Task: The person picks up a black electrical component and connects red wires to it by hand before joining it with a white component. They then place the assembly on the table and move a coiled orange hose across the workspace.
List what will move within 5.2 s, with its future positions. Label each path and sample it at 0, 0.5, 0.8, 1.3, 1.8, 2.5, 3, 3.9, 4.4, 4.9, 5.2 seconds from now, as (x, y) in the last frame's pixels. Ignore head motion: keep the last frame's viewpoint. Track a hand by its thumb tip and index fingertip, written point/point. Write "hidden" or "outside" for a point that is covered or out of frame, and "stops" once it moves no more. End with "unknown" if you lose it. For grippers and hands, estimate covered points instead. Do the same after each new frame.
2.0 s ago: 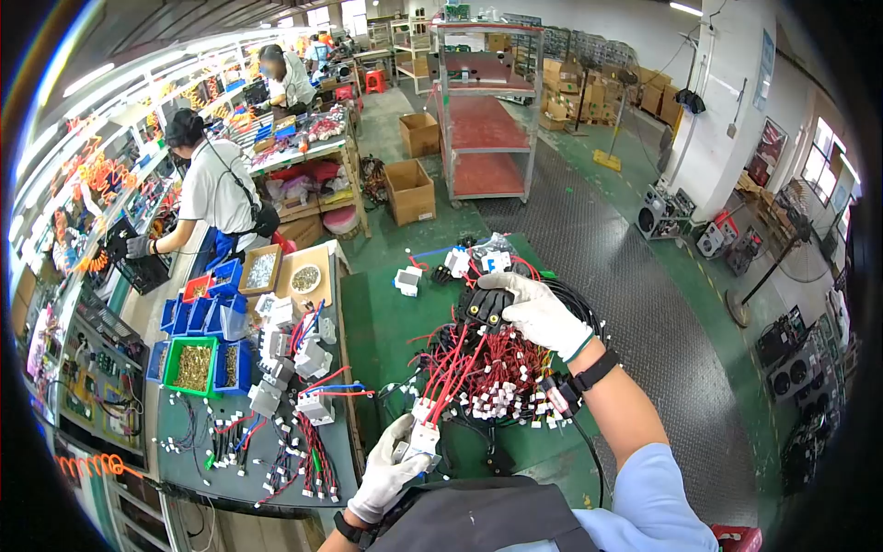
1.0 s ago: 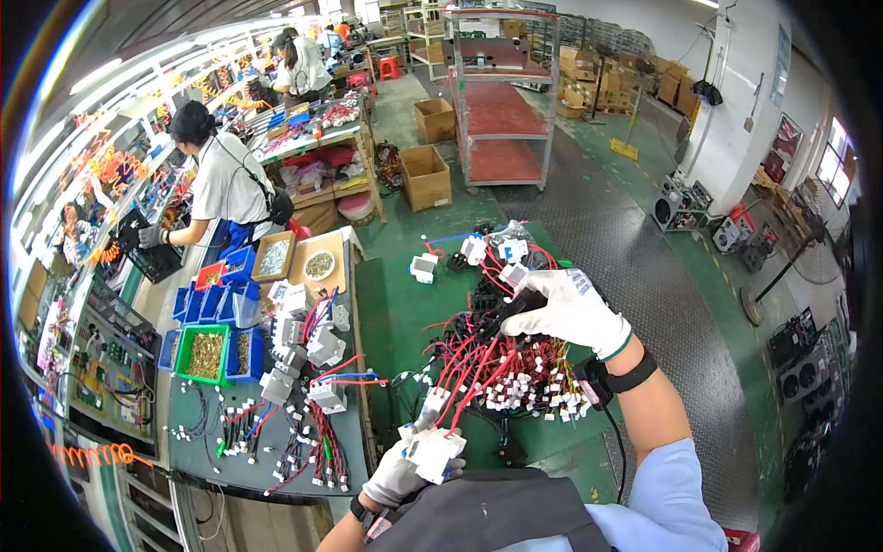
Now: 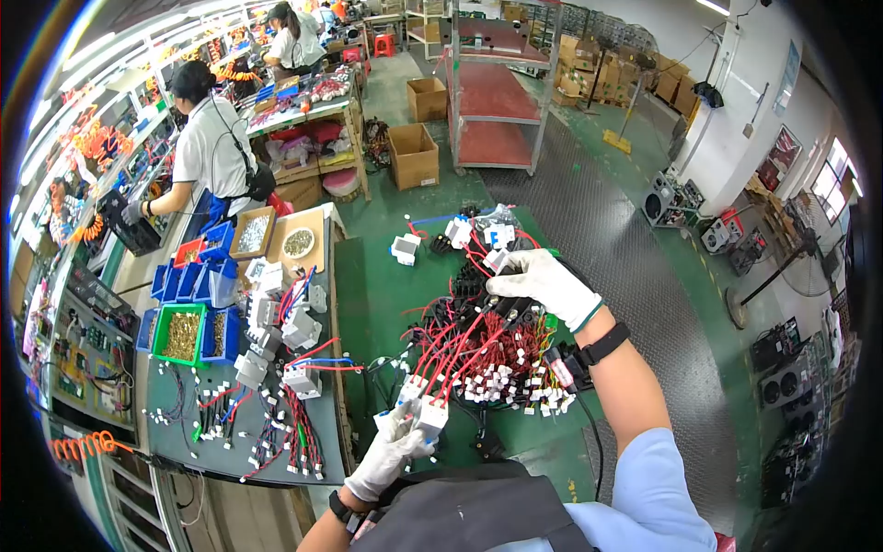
black terminal block: (488, 446) (488, 446) (488, 446) (489, 441) (486, 448) (448, 437) (459, 427) (503, 440) (472, 433) (472, 438) (476, 440)
black terminal block: (510, 277) (527, 267) hidden hidden hidden hidden hidden hidden hidden hidden hidden
white circuit breaker with red wires: (429, 418) (459, 365) stops
left hand: (419, 431)/(418, 406) (393, 444)/(399, 435) (388, 446)/(393, 442) (393, 438)/(398, 435) (401, 443)/(404, 431) (428, 427)/(433, 429) (390, 411)/(401, 409) (417, 405)/(417, 406) (388, 418)/(395, 413) (384, 412)/(390, 408) (397, 420)/(399, 414)
right hand: (490, 289)/(496, 290) (526, 243)/(521, 251) (564, 275)/(559, 277) (492, 452)/(491, 421) (482, 454)/(484, 429) (467, 431)/(449, 438) (470, 429)/(458, 417) (520, 440)/(499, 421) (494, 417)/(470, 412) (485, 421)/(469, 419) (484, 425)/(471, 421)

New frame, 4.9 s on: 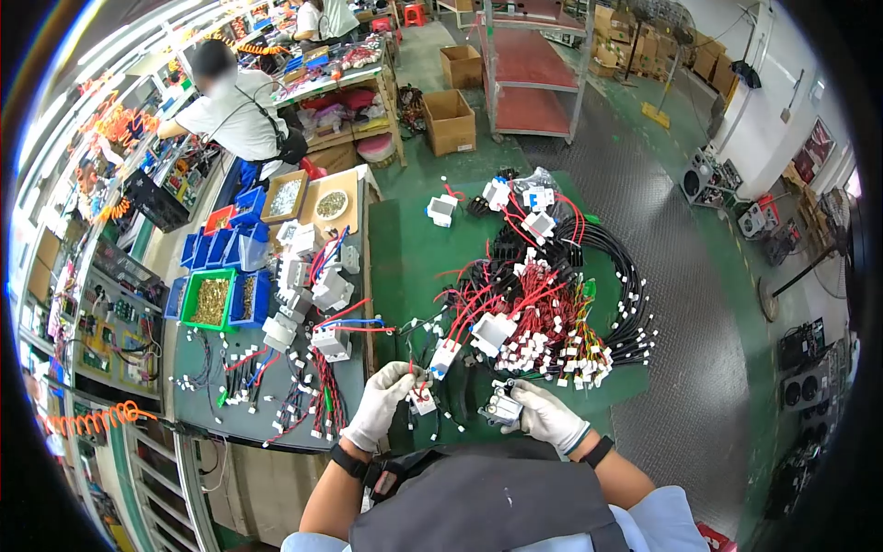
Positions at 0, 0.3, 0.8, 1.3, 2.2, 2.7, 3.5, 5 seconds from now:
black terminal block: (502, 407) (506, 410) (497, 402) (470, 397) (496, 384) (463, 413) (450, 445) (488, 368)
white circuit breaker with red wires: (422, 400) (425, 401) (423, 391) (436, 392) (438, 405) (447, 391) hidden (454, 416)
left hand: (413, 376)/(419, 372) (426, 385)/(429, 379) (397, 378)/(399, 370) (442, 394)/(441, 386) (446, 402)/(448, 394) (434, 378)/(443, 374) (418, 368)/(434, 358) (459, 405)/(453, 403)
right hand: (518, 390)/(501, 387) (516, 394)/(503, 389) (499, 391)/(488, 388) (477, 384)/(457, 382) (493, 378)/(486, 373) (462, 412)/(453, 408) (448, 453)/(425, 441) (480, 397)/(474, 356)

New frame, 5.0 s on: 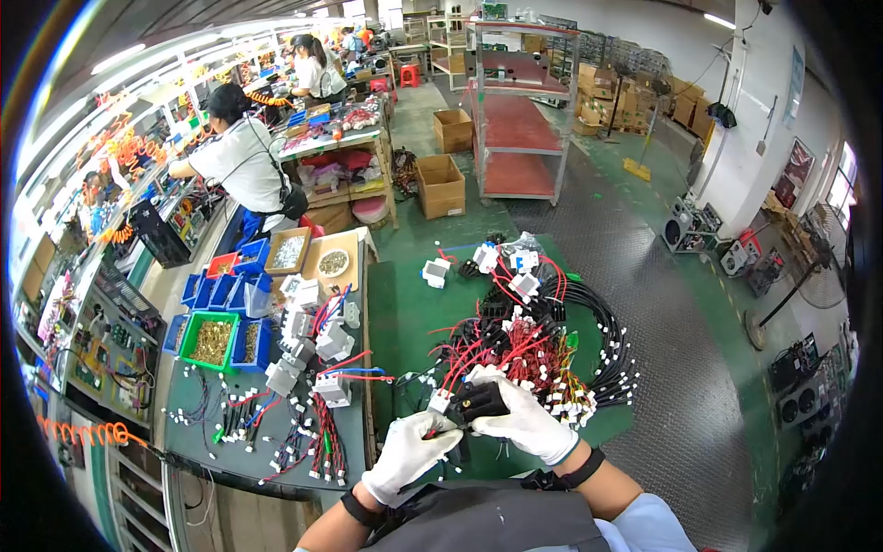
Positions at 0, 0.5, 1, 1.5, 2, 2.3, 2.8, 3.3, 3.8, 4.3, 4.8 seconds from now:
black terminal block: (483, 402) (485, 403) (473, 418) (460, 440) (391, 482) (292, 510) (229, 471) (255, 388) (259, 358) (259, 360) (261, 368)
left hand: (457, 437)/(451, 436) (439, 433)/(450, 427) (450, 440)/(443, 436) (441, 463)/(434, 461) (375, 505)/(370, 502) (280, 527)/(279, 525) (222, 487)/(223, 483) (239, 400)/(250, 392) (246, 368)/(260, 359) (251, 376)/(255, 358) (253, 386)/(260, 372)
right hand: (477, 426)/(471, 393) (483, 419)/(472, 400) (470, 438)/(466, 408) (462, 457)/(451, 431) (392, 503)/(381, 478) (295, 527)/(287, 499) (226, 487)/(226, 469) (258, 399)/(254, 386) (263, 368)/(261, 356) (255, 367)/(257, 353) (254, 369)/(261, 367)

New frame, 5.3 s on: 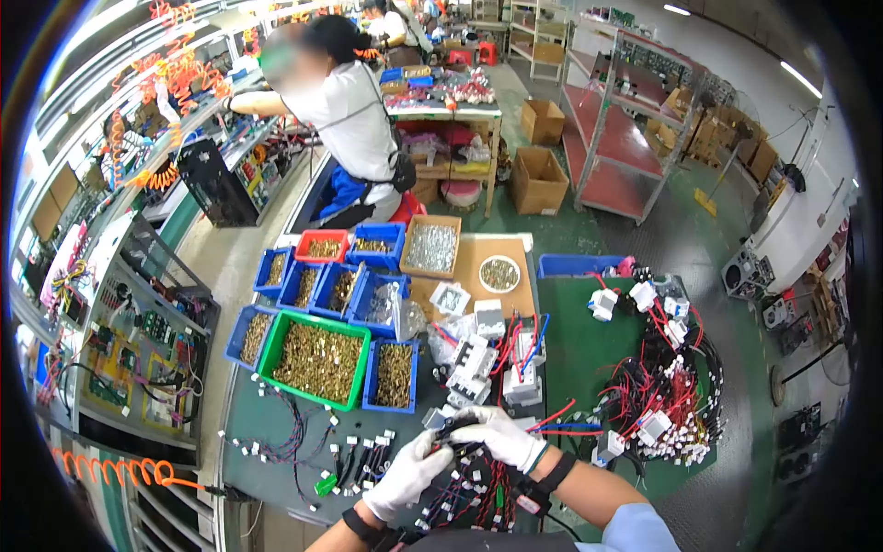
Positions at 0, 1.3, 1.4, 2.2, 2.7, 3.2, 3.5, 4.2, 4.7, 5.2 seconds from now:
black terminal block: (457, 429) (453, 417) (448, 414) (439, 389) (433, 384) (435, 397) (436, 404) (428, 399) (410, 385) (416, 380)
white circuit breaker with red wires: hidden hidden (407, 474) (401, 460) (397, 451) hidden hidden hidden (383, 461) (387, 459)
left hand: (451, 452)/(456, 438) (436, 425)/(442, 419) (432, 418)/(440, 411) (423, 392)/(429, 390) (417, 391)/(422, 391) (432, 411)/(437, 405) (432, 419)/(435, 408) (422, 411)/(427, 406) (395, 394)/(399, 391) (405, 382)/(409, 390)
right hand: (455, 436)/(447, 425) (469, 429)/(460, 395) (501, 374)/(495, 356) (506, 275)/(505, 273) (484, 293)/(484, 293) (438, 406)/(438, 403) (440, 410)/(452, 402) (439, 393)/(445, 390) (446, 297)/(450, 295) (442, 299)/(445, 295)

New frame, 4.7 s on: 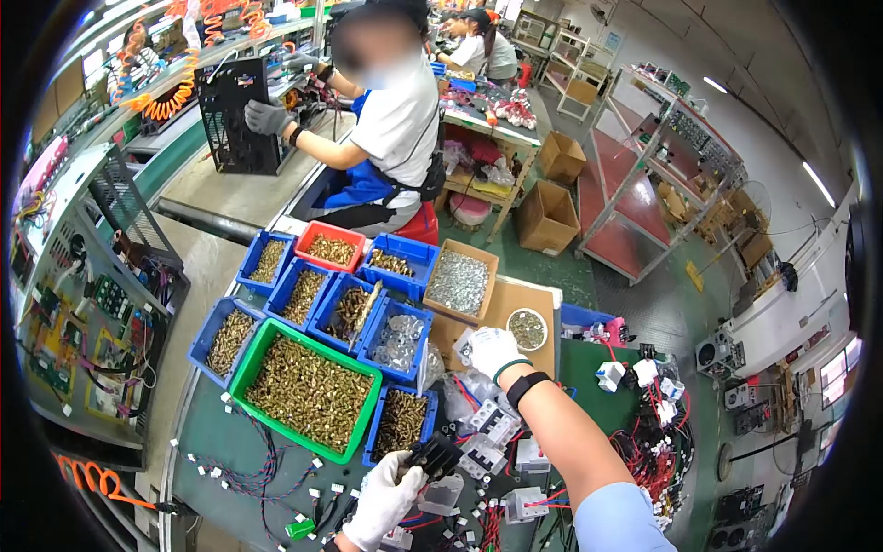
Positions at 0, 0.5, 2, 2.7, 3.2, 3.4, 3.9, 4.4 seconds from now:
black terminal block: (435, 457) (433, 444) (424, 436) (434, 432) (437, 433) (436, 434) (425, 439) (424, 435)
left hand: (419, 468)/(417, 459) (422, 446)/(422, 452) (423, 443)/(417, 455) (422, 443)/(420, 439) (422, 442)/(419, 452) stops
right hand: (472, 347)/(475, 344) (470, 350)/(470, 343) (431, 435)/(444, 422) (470, 291)/(468, 290) (464, 320)/(458, 311) (452, 413)/(443, 397) (425, 441)/(432, 434) (422, 440)/(431, 435)

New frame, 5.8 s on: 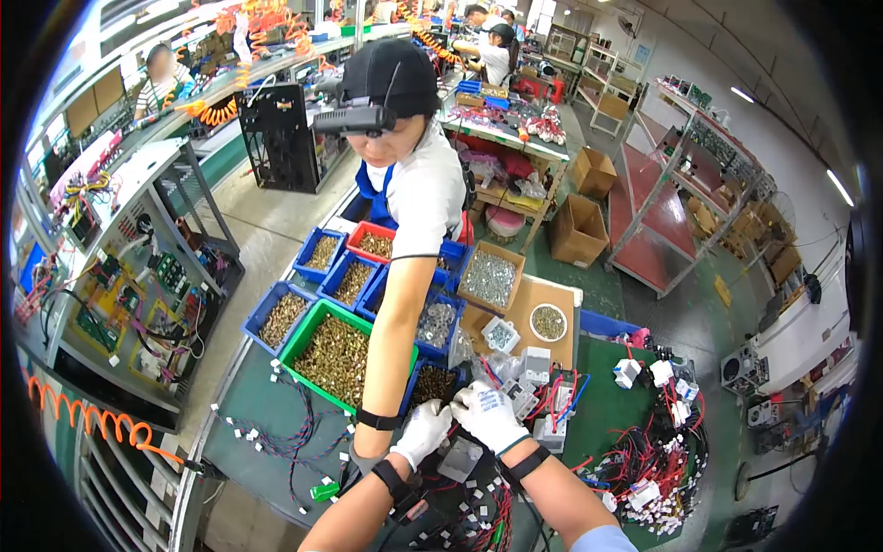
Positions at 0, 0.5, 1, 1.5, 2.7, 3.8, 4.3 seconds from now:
right hand: (455, 406)/(459, 404) (460, 410)/(458, 403) (467, 409)/(459, 401) (468, 409)/(460, 402) (508, 288)/(506, 290) (457, 408)/(457, 403) (463, 411)/(463, 406)

